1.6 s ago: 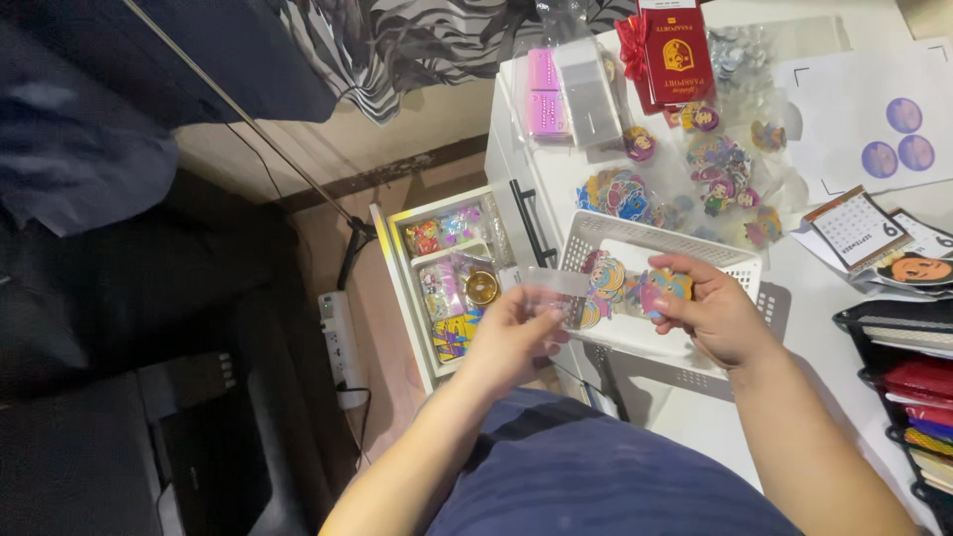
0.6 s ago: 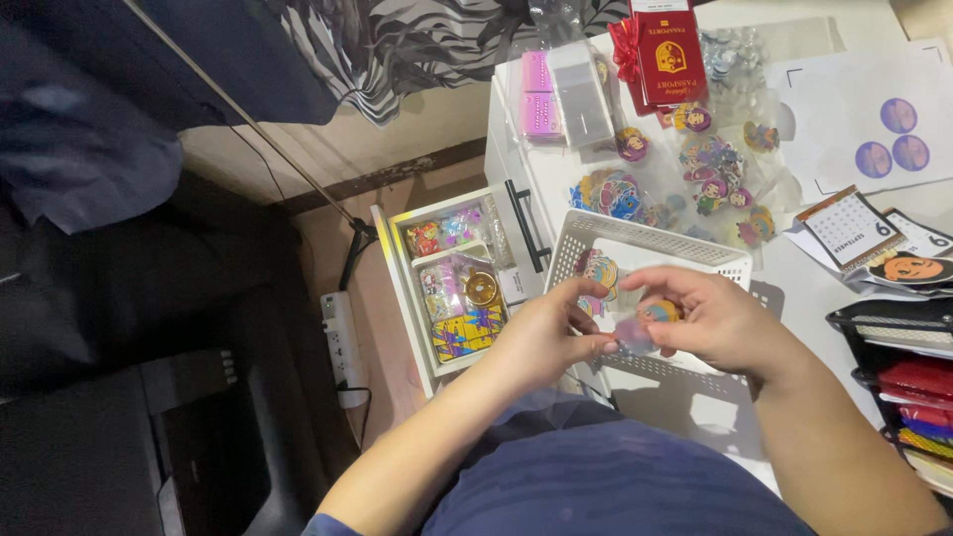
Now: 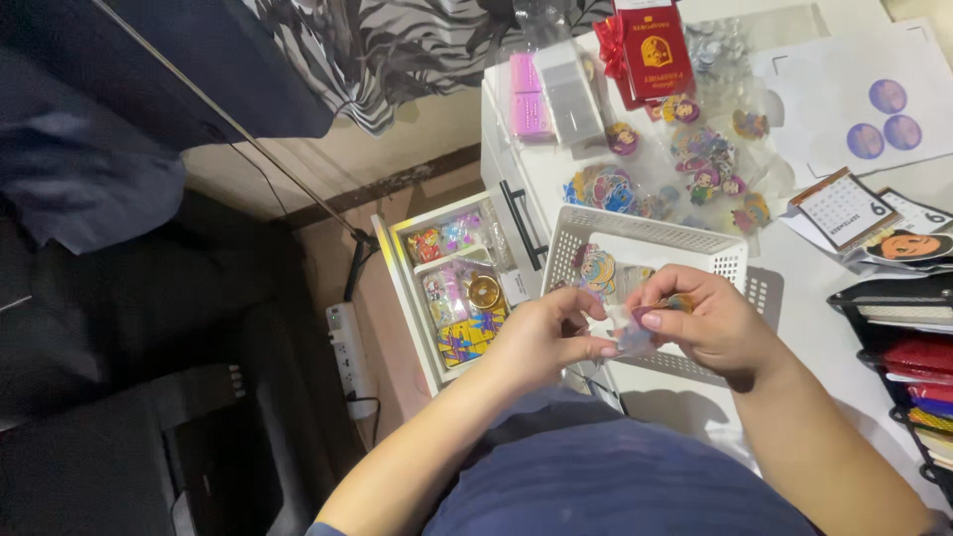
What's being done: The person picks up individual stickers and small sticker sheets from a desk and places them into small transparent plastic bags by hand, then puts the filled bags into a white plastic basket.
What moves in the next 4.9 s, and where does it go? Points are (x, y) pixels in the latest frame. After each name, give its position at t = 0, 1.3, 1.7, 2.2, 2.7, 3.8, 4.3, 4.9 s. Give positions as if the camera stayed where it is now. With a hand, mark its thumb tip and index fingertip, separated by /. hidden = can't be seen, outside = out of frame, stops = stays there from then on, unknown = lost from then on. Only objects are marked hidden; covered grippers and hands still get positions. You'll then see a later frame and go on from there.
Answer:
princess sticker with yellow hair and pink dress: (649, 317) (629, 322) (635, 318) (639, 309) (636, 346) (619, 297) (656, 261) (608, 277)
small clear plastic bag: (625, 333) (619, 335) (610, 336) (620, 328) (630, 347) (621, 288) (657, 255) (620, 276)
left hand: (614, 358)/(600, 324) (612, 351)/(611, 329) (611, 335)/(611, 326) (614, 328)/(616, 328) (627, 332)/(623, 337) (619, 286)/(633, 278) (562, 273)/(556, 243) (595, 299)/(587, 288)
right hand: (638, 324)/(642, 313) (635, 315)/(617, 322) (619, 346)/(617, 319) (647, 336)/(633, 307) (645, 338)/(628, 327) (644, 300)/(639, 298) (686, 262)/(680, 273) (666, 302)/(642, 295)

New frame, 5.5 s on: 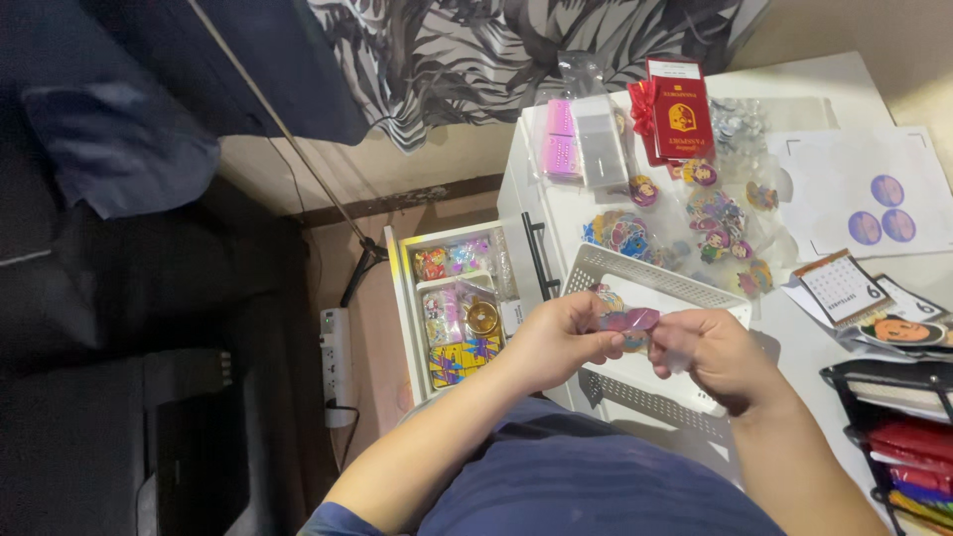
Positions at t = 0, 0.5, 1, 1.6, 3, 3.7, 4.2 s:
princess sticker with yellow hair and pink dress: (628, 323) (627, 327) (598, 328) (531, 334) (503, 322) (630, 241) (609, 274)
small clear plastic bag: (637, 326) (637, 331) (609, 332) (538, 336) (509, 320) (648, 242) (621, 262)
left hand: (623, 347)/(612, 341) (625, 351)/(616, 346) (594, 356)/(583, 345) (508, 345)/(512, 336) (499, 342)/(504, 327) (457, 306)/(452, 283) (615, 302)/(608, 243)
right hand: (650, 342)/(642, 346) (643, 350)/(647, 354) (616, 355)/(616, 364) (562, 352)/(567, 353) (535, 325)/(534, 314) (700, 243)/(697, 242) (681, 255)/(671, 272)

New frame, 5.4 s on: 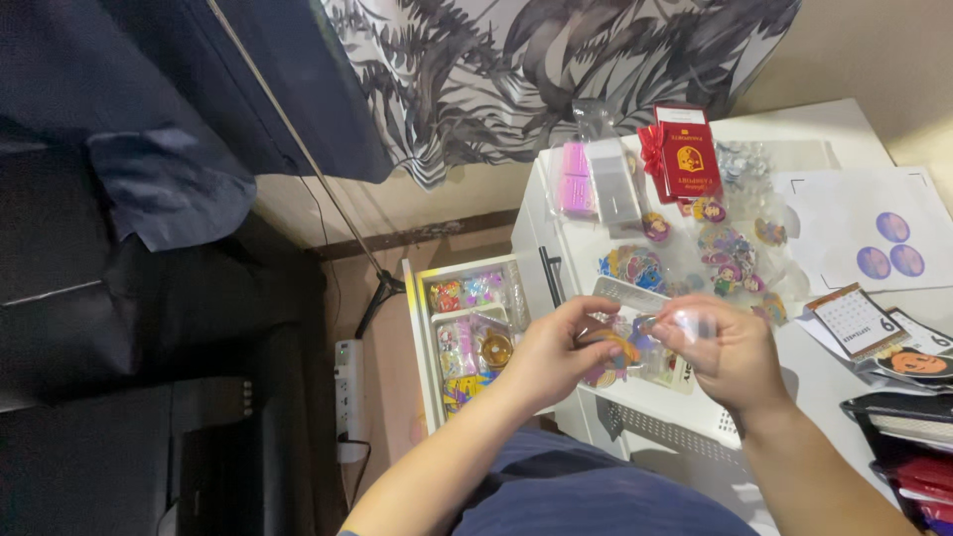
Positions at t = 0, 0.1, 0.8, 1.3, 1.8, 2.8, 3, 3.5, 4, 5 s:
princess sticker with yellow hair and pink dress: (610, 348) (611, 349) (620, 349) (633, 347) (629, 351) (642, 355) (635, 350) (605, 328) (630, 303) (679, 254)
small clear plastic bag: (633, 337) (633, 338) (641, 349) (657, 343) (652, 352) (652, 356) (651, 357) (610, 332) (634, 308) (680, 258)
small clear plastic bag: hidden hidden hidden hidden hidden hidden hidden hidden (514, 291) (684, 306)
left hand: (622, 364)/(618, 326) (628, 365)/(621, 323) (632, 347)/(613, 311) (641, 345)/(620, 338) (623, 325)/(621, 332) (636, 349)/(634, 345) (641, 347)/(639, 334) (621, 325)/(610, 307) (539, 317)/(532, 307) (655, 334)/(649, 317)
right hand: (654, 338)/(659, 333) (656, 343)/(662, 339) (679, 364)/(670, 366) (700, 343)/(697, 358) (688, 355)/(685, 357) (682, 364)/(705, 307) (670, 369)/(681, 295) (707, 306)/(690, 281) (663, 256)/(665, 224) (734, 343)/(728, 319)

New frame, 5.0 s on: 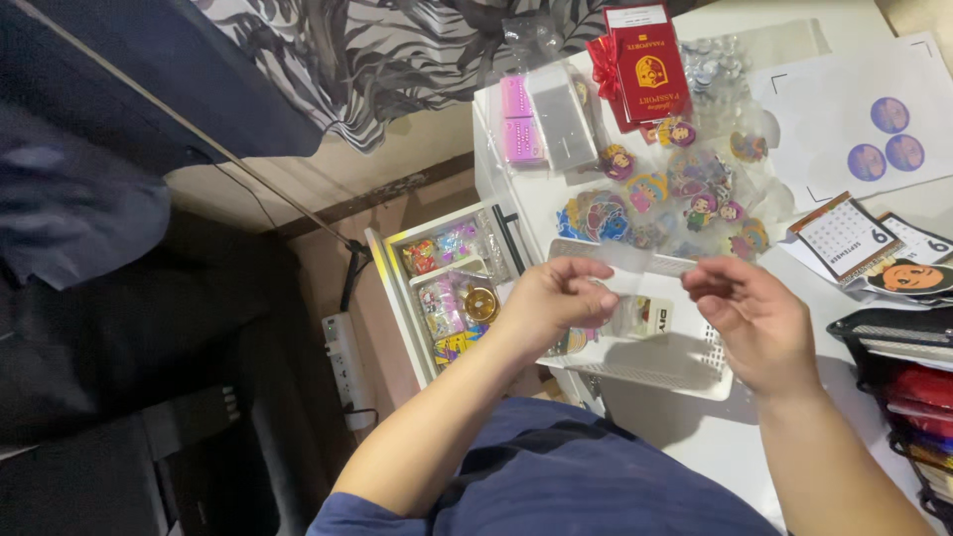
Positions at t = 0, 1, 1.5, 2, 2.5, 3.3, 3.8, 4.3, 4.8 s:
pastel cartoon sticker: hidden (588, 303) (597, 297) (595, 295) (616, 276) (604, 318) (576, 349) (593, 339) (597, 331)
small clear plastic bag: (646, 272) (385, 334) (447, 367) (440, 351) (474, 362) (582, 326) (567, 348) (583, 340) (587, 338)
left hand: (615, 309)/(609, 287) (393, 377)/(392, 367) (430, 365)/(429, 356) (430, 366)/(431, 357) (467, 370)/(459, 349) (575, 377)/(558, 320) (556, 382)/(550, 339) (571, 375)/(565, 333) (567, 373)/(565, 349)
right hand: (702, 312)/(696, 279) (589, 327)/(607, 295) (604, 314)/(613, 286) (598, 311)/(598, 292) (627, 293)/(632, 275) (631, 318)/(621, 303) (593, 341)/(591, 314) (604, 331)/(607, 313) (617, 339)/(624, 319)

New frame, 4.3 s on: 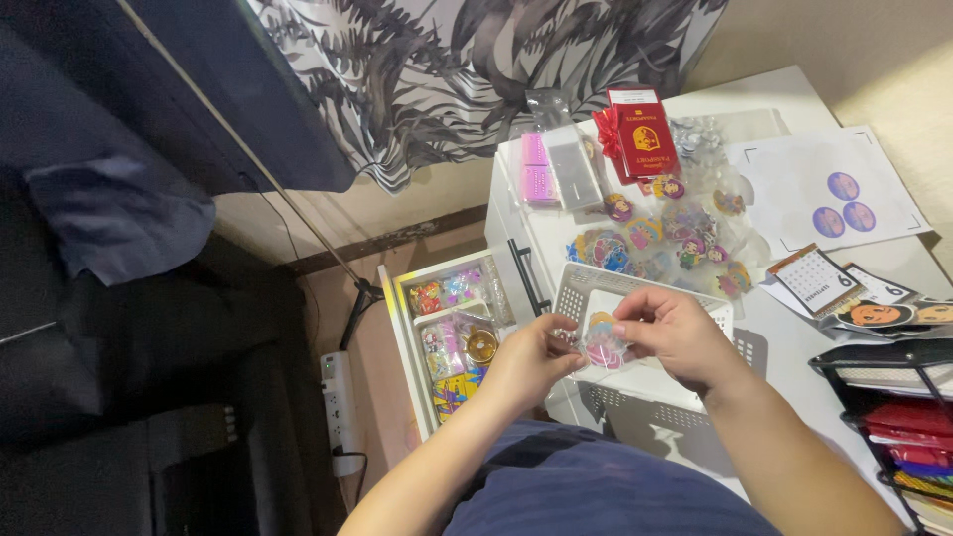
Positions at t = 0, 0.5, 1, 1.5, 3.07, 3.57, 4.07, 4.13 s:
pastel cartoon sticker: (603, 341) (606, 335) (614, 338) (587, 371) hidden hidden hidden hidden
small clear plastic bag: (594, 344) (596, 345) (596, 344) (592, 370) hidden hidden hidden hidden
small clear plastic bag: hidden hidden hidden hidden hidden (586, 199) (640, 199) (641, 197)
left hand: (584, 373)/(578, 338) (579, 376)/(576, 356) (586, 378)/(577, 343) (585, 384)/(580, 366) unknown
right hand: (612, 336)/(615, 322) (624, 344)/(630, 327) (636, 344)/(646, 333) (602, 379)/(604, 365) (581, 214)/(576, 213) (609, 211)/(612, 203) (662, 185)/(672, 186) (671, 188)/(683, 190)

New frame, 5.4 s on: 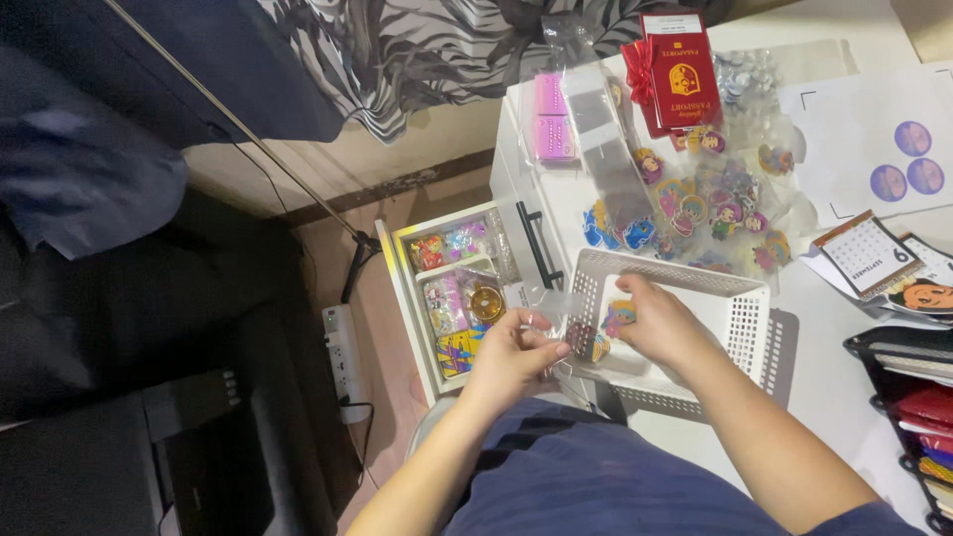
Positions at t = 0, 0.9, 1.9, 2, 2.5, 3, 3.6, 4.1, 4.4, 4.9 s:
princess sticker with yellow hair and pink dress: (619, 316) (655, 313) (623, 336) (620, 341) (647, 371) (635, 377) (606, 377) (616, 383) (647, 353) (658, 353)
small clear plastic bag: (548, 320) (597, 336) (606, 350) (604, 356) (627, 373) (617, 380) (593, 384) (604, 390) (627, 365) (644, 355)
left hand: (569, 360)/(549, 339) (592, 360)/(592, 354) (603, 386)/(594, 381) (598, 389)/(588, 383) (615, 396)/(604, 384) (610, 400)/(598, 389) (582, 409)/(568, 392) (595, 397)/(592, 365) (628, 372)/(619, 346) (641, 364)/(633, 352)
right hand: (622, 344)/(622, 301) (650, 331)/(649, 310) (625, 340)/(620, 315) (624, 344)/(614, 322) (653, 381)/(637, 372) (644, 390)/(632, 377) (604, 389)/(613, 368) (614, 388)/(616, 371) (635, 376)/(645, 339) (654, 369)/(643, 308)

